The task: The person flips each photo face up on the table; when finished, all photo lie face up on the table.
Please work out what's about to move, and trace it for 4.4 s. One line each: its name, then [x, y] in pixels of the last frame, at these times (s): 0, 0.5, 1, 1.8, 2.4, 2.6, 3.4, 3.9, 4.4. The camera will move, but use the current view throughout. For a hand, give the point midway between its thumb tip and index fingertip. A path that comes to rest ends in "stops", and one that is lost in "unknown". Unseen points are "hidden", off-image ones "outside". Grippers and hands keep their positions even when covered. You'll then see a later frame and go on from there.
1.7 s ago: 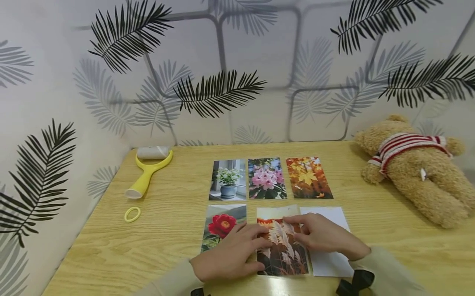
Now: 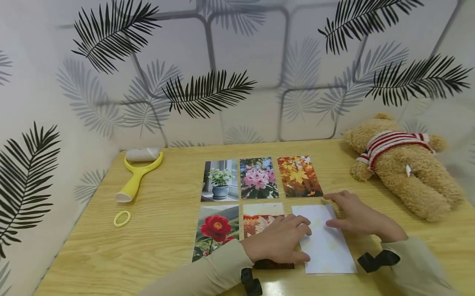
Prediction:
red car photo with white back: [321, 238] [322, 235] [328, 235] [320, 212] [311, 221] [305, 221] [336, 234] [324, 237] [315, 232]
left hand: [306, 238] [303, 239] [301, 233] [294, 195] [303, 196] [305, 198] [321, 245] [312, 252] [306, 247]
right hand: [318, 205] [323, 198] [332, 217] [328, 202] [313, 204] [314, 195] [328, 213] [318, 220] [311, 218]

